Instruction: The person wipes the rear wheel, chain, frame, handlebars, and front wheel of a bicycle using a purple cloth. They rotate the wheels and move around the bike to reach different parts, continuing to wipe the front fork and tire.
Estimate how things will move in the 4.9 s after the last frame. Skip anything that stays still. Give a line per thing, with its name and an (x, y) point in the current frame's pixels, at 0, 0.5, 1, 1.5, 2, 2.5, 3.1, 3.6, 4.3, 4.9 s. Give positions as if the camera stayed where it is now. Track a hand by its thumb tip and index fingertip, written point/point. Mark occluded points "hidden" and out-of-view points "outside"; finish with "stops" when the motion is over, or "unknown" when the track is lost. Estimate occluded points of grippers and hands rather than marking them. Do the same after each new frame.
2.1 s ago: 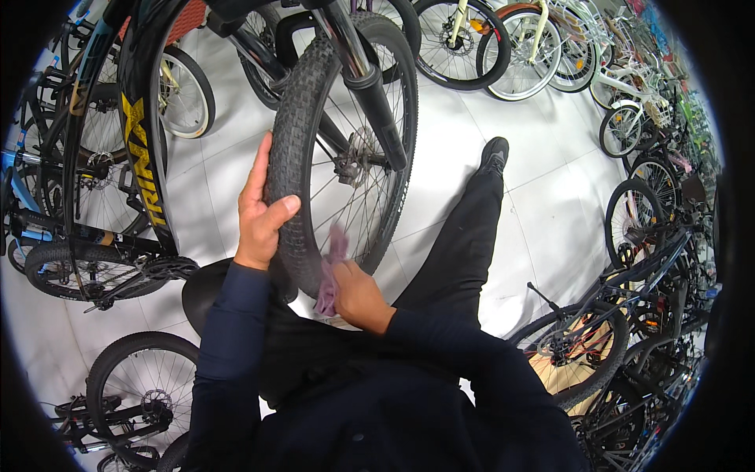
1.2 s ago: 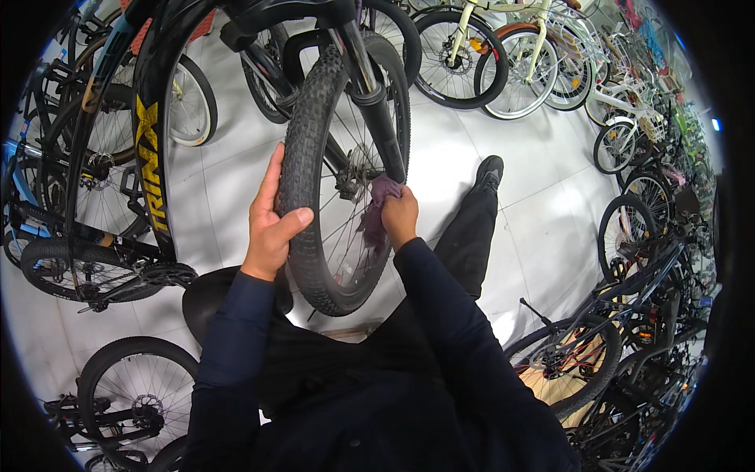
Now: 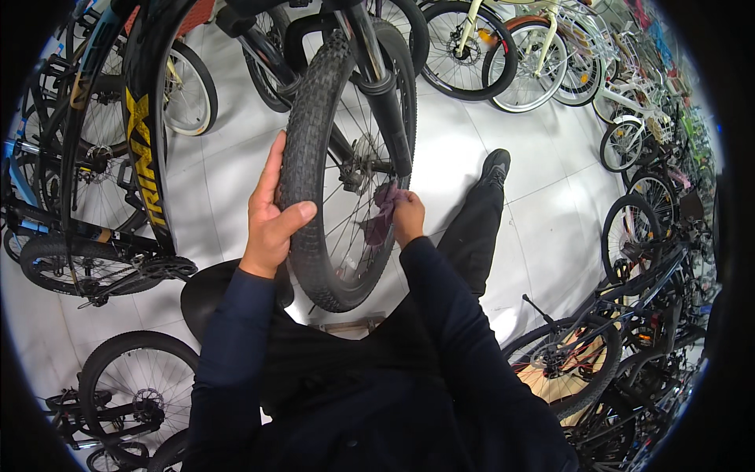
purple cloth: (382, 212) (381, 224) (379, 231) (371, 246) (373, 198) (382, 180) (364, 195) (360, 192) (367, 178) (362, 179)
right hand: (393, 197)/(389, 199) (388, 210)/(384, 211) (388, 212)/(382, 209) (374, 230)/(370, 225) (357, 192)/(360, 192) (356, 195)/(362, 166) (366, 195)/(370, 185) (372, 176)/(367, 178) (372, 176)/(376, 179) (354, 192)/(362, 190)

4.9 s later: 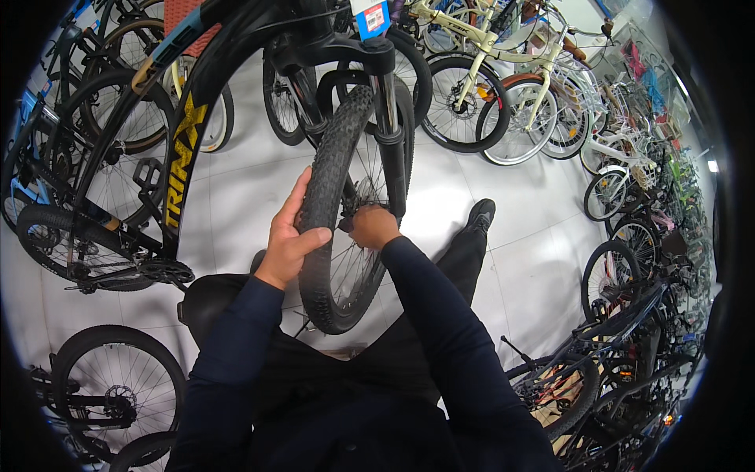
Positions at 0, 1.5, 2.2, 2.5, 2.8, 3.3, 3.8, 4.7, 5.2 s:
purple cloth: (360, 216) (367, 207) (368, 210) (373, 210) (376, 199) (377, 200) (378, 202) (373, 239) (386, 243)
right hand: (351, 227)/(358, 226) (369, 218)/(371, 214) (370, 226)/(377, 218) (361, 228)/(366, 222) (361, 224)/(368, 221) (366, 226)/(375, 206) (366, 212)/(381, 194) (384, 250)/(374, 241) (386, 247)/(383, 239)

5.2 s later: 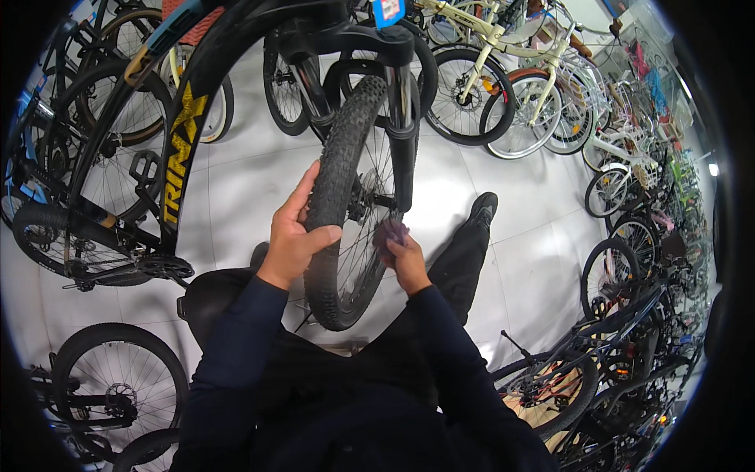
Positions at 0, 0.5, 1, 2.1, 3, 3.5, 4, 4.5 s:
purple cloth: (390, 237) (374, 225) (368, 223) (366, 230) (362, 257) (366, 259) (375, 257) (392, 228)
black TRINX bicycle's front wheel and fork: (359, 201) (365, 195) stops
left hand: (337, 232)/(318, 163) (326, 236)/(310, 166) (323, 236)/(307, 166) (319, 236)/(304, 167) (324, 237)/(306, 168) stops
right hand: (390, 240)/(387, 233) (361, 235)/(362, 215) (361, 234)/(361, 223) (354, 246)/(355, 227) (356, 282)/(350, 268) (373, 268)/(365, 256) (382, 258)/(376, 256) (400, 222)/(389, 226)

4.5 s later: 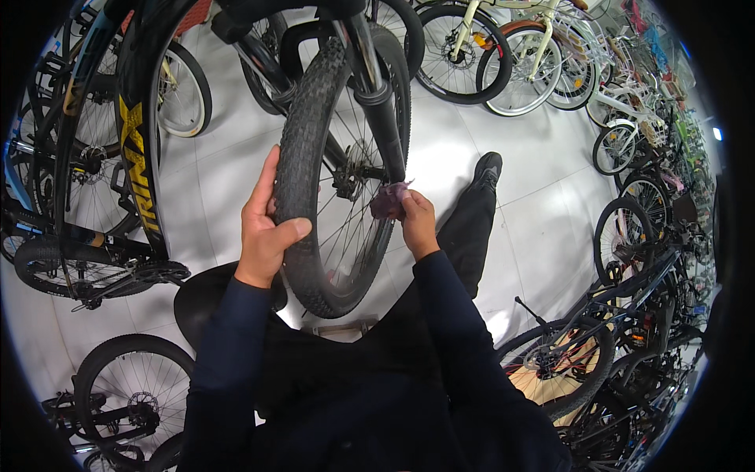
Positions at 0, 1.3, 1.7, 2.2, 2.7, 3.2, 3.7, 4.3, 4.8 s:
purple cloth: (388, 201) (364, 189) (355, 197) (343, 180) (338, 168) (340, 190) (352, 186) (359, 198) (359, 185)
left hand: (305, 223)/(280, 149) (328, 210)/(329, 196) (316, 198)/(323, 191) (340, 184)/(344, 180) (334, 166)/(336, 159) (337, 174)/(342, 175) (355, 201)/(355, 189) (360, 209)/(361, 200) (362, 206)/(364, 194)
right hand: (396, 193)/(385, 198) (385, 184)/(368, 180) (375, 190)/(366, 191) (402, 30)/(409, 16) (393, 42)/(395, 52) stops

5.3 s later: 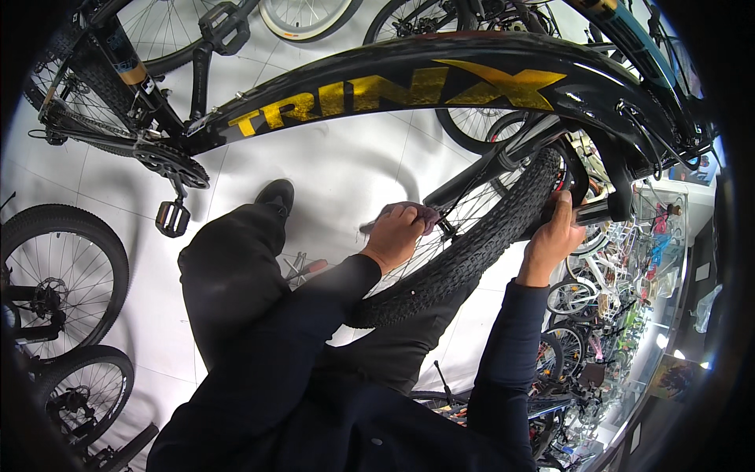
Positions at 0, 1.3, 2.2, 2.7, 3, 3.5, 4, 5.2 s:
purple cloth: (419, 217) (423, 246) (433, 213) (436, 224) (423, 225) (419, 217) (415, 209) (385, 239)
black TRINX bicycle's front wheel and fork: (457, 232) (462, 241) (462, 241) (471, 238) (461, 240) stops
left hand: (412, 230)/(416, 226) (426, 219)/(422, 227) (428, 227)/(432, 229) (422, 236)/(422, 229) (424, 217)/(432, 216) (395, 184)/(396, 184) (403, 228)/(416, 218) (395, 225)/(388, 217)
right hand: (569, 192)/(556, 192) (565, 193)/(557, 192) (566, 192)/(559, 193) (545, 193)/(544, 189) (535, 175)/(546, 175) (527, 164)/(540, 158) (527, 166)/(543, 160) (532, 167)/(544, 163)

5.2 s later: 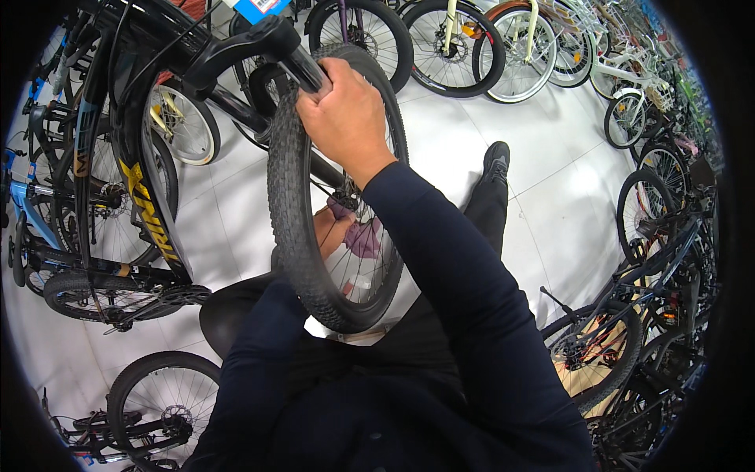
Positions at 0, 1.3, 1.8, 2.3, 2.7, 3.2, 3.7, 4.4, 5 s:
purple cloth: (356, 231) (341, 223) (334, 197) (337, 201) (336, 202) (329, 207) (270, 153) (285, 160) (243, 17)
black TRINX bicycle's front wheel and fork: (340, 191) (337, 188) (336, 190) (336, 191) (332, 192) (337, 191) (324, 197) (324, 211) (343, 197)
left hand: (349, 215)/(347, 212) (334, 210)/(335, 202) (324, 199)/(320, 194) (339, 202)/(342, 189) (340, 194)/(345, 182) (297, 179)/(296, 168) (277, 192)/(288, 159) (286, 179)/(272, 125) (327, 220)/(268, 183)
right hand: (309, 91)/(324, 70) (311, 93)/(323, 69) (310, 94)/(324, 67) (307, 93)/(325, 71) (310, 91)/(329, 68) (309, 95)/(328, 72) (318, 93)/(335, 66) (323, 154)/(348, 85) (238, 77)/(253, 42)

